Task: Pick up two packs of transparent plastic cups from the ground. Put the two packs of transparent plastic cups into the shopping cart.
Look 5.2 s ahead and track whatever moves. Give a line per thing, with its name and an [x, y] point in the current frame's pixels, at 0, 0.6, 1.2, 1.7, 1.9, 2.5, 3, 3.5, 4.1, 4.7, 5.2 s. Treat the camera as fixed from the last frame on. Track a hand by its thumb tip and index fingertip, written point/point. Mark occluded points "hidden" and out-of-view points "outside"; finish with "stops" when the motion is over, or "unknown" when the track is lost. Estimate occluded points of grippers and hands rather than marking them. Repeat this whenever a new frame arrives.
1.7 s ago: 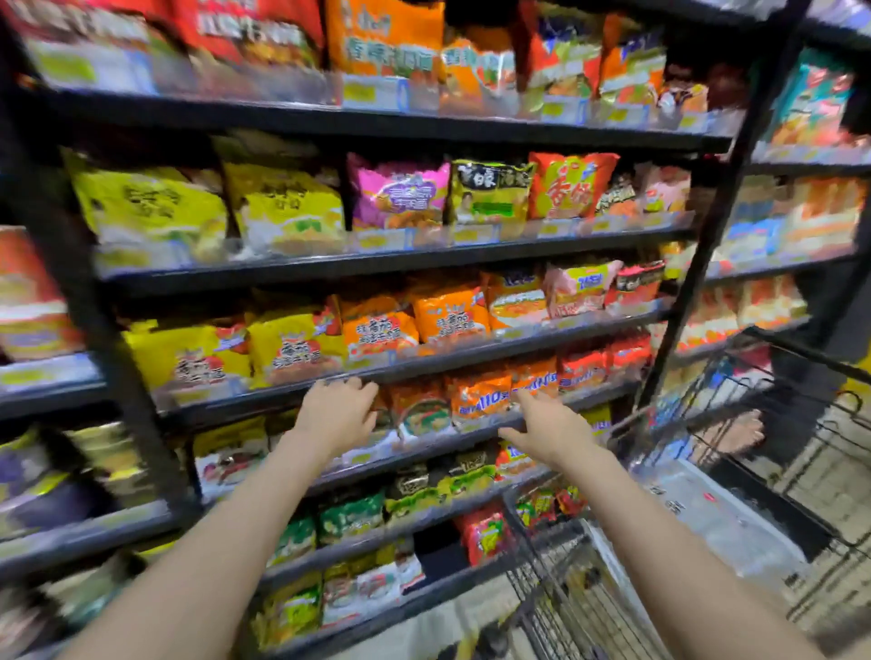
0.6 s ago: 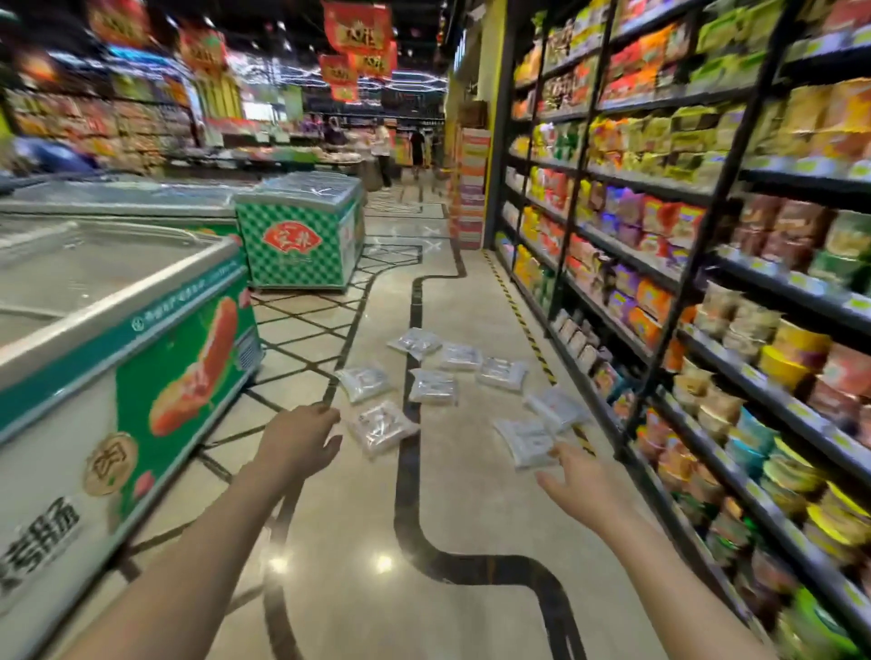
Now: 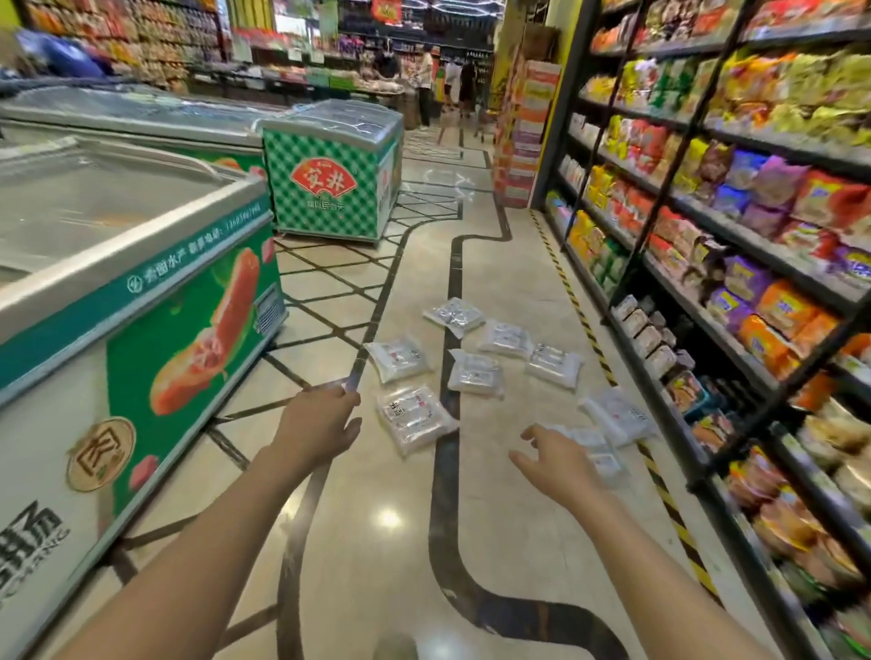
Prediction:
pack of transparent plastic cups: [416, 418] [416, 418] [416, 418] [413, 417] [414, 420] [449, 366] [492, 239] [525, 154] [796, 286] hidden hidden
left hand: [361, 412]/[359, 397] [373, 277]/[371, 273] [406, 317]/[407, 316] [415, 394]/[414, 385] [416, 397]/[413, 389] [448, 344]/[446, 334] [492, 216]/[491, 206] [534, 125]/[542, 112] [822, 205]/[868, 183] unknown
right hand: [510, 446]/[523, 430] [451, 310]/[463, 309] [436, 343]/[447, 347] [432, 420]/[450, 428] [431, 423]/[442, 434] [470, 370]/[486, 381] [525, 241]/[547, 249] [559, 146]/[591, 156] outside unknown

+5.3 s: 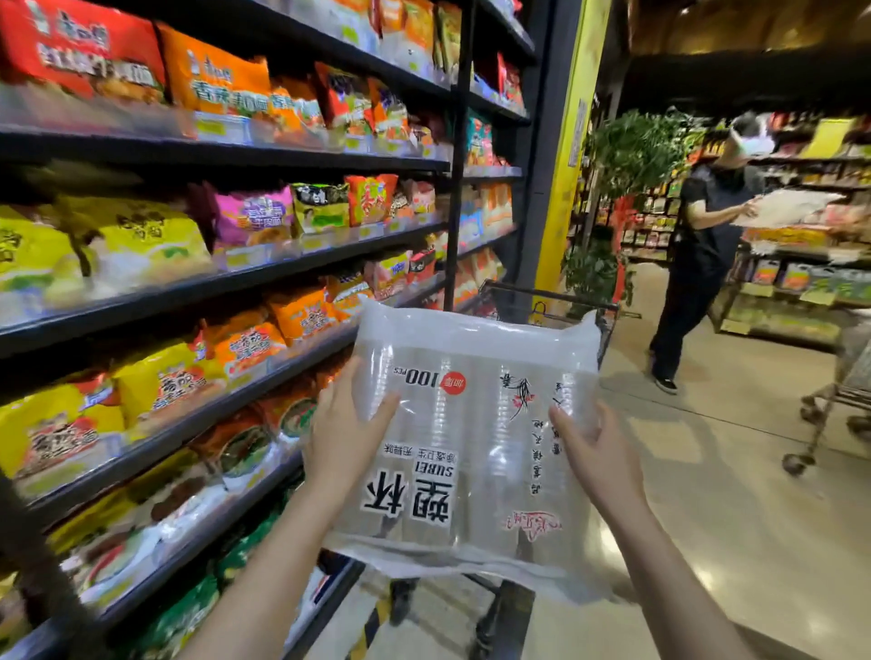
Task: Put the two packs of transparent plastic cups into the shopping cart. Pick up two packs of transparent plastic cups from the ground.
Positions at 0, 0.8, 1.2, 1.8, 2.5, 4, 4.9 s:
pack of transparent plastic cups: [470, 449] [490, 335] [508, 357] [504, 389] [503, 372] hidden hidden
left hand: [396, 387]/[356, 352] [461, 310]/[447, 293] [481, 334]/[471, 328] [484, 369]/[476, 367] [477, 354]/[473, 349] unknown
right hand: [549, 405]/[582, 391] [527, 314]/[551, 326] [540, 347]/[560, 354] [534, 378]/[550, 386] [533, 364]/[547, 363] outside/[227, 646] unknown

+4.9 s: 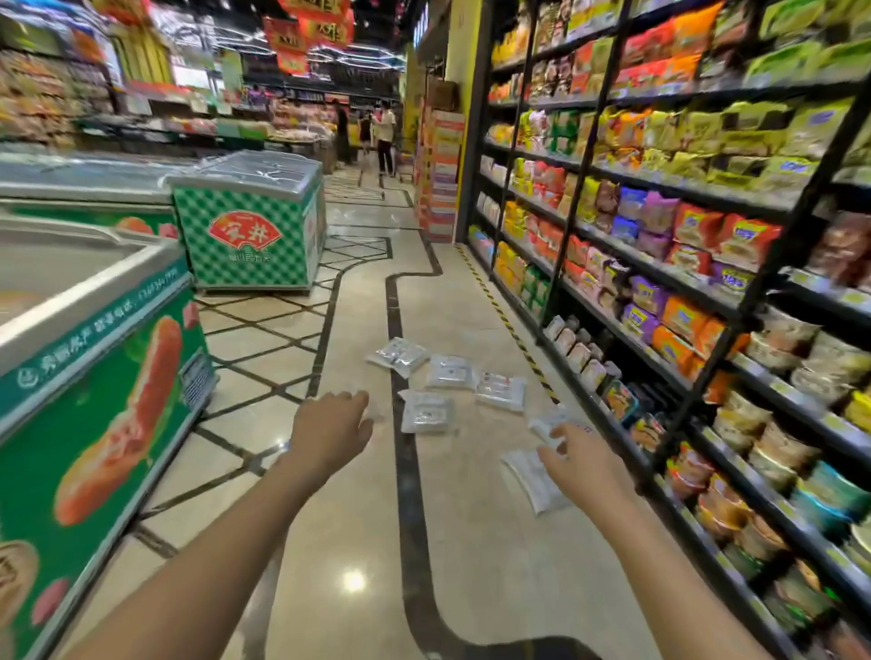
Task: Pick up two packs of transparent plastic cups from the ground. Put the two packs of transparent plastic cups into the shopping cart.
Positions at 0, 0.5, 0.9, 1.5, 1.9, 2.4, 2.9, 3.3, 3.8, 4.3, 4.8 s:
pack of transparent plastic cups: hidden [348, 411] [348, 411] [348, 411] [348, 411] [345, 411] [346, 423] [366, 383] [382, 282] [378, 210] [375, 229]
left hand: [372, 408]/[364, 395] [321, 324]/[315, 322] [303, 283]/[299, 282] [305, 282]/[304, 284] [329, 318]/[327, 322] [345, 382]/[346, 378] [349, 389]/[347, 386] [360, 356]/[361, 350] [374, 255]/[374, 253] [369, 182]/[383, 177] [371, 183]/[402, 181]
right hand: [540, 438]/[551, 426] [413, 323]/[421, 320] [363, 287]/[371, 288] [346, 294]/[353, 298] [356, 329]/[364, 332] [362, 394]/[374, 398] [363, 406]/[372, 421] [378, 371]/[390, 382] [389, 267]/[406, 273] [367, 187]/[383, 195] [335, 185]/[338, 193]

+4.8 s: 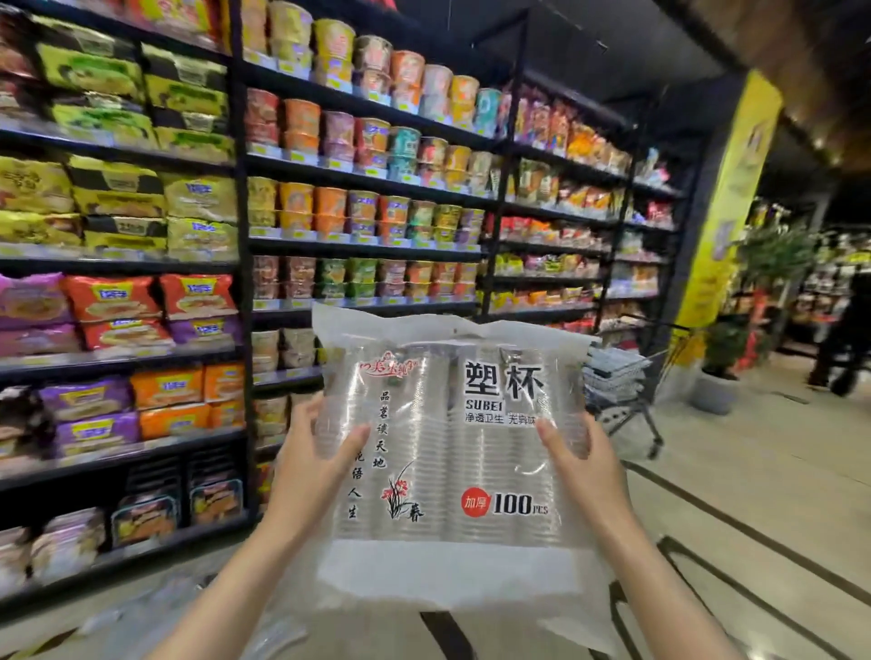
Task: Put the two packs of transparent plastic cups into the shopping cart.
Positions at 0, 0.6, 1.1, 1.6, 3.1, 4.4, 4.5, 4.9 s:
pack of transparent plastic cups: [452, 463] [542, 375] [572, 343] [589, 325] [616, 328] [621, 361] [621, 360] [619, 350]
left hand: [370, 429]/[335, 390] [504, 339]/[481, 327] [547, 315]/[529, 309] [565, 304]/[555, 298] [604, 307]/[598, 308] [609, 339]/[606, 340] [610, 339]/[606, 340] [605, 329]/[602, 328]
right hand: [537, 417]/[570, 399] [593, 346]/[612, 346] [609, 323]/[623, 323] [618, 307]/[629, 308] [634, 314]/[643, 318] [634, 341]/[643, 351] [634, 341]/[643, 351] [635, 332]/[642, 336]

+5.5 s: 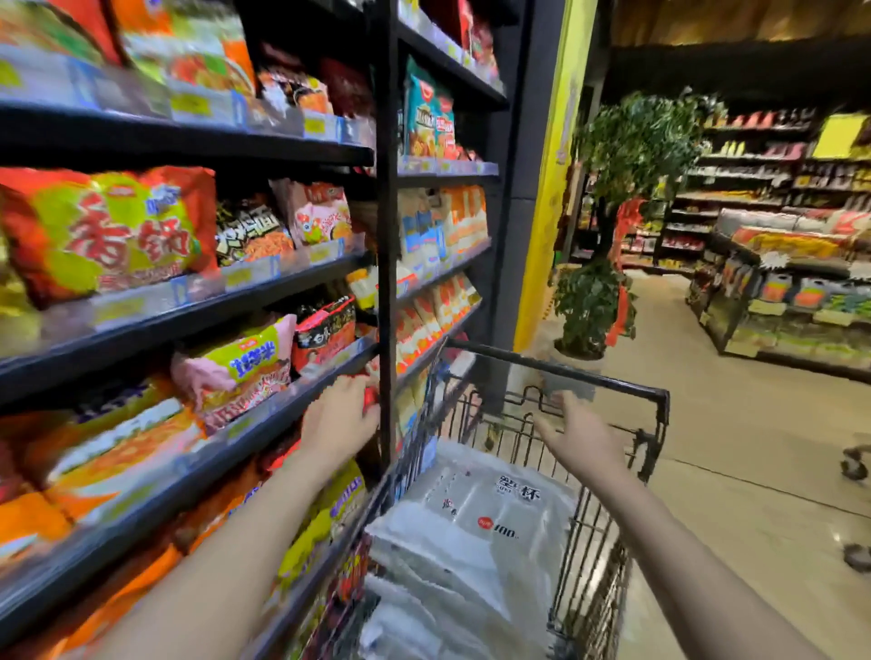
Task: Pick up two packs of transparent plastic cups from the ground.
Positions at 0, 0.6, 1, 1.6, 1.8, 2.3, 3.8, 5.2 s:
right hand: [530, 412]/[549, 394] outside/[200, 585] unknown

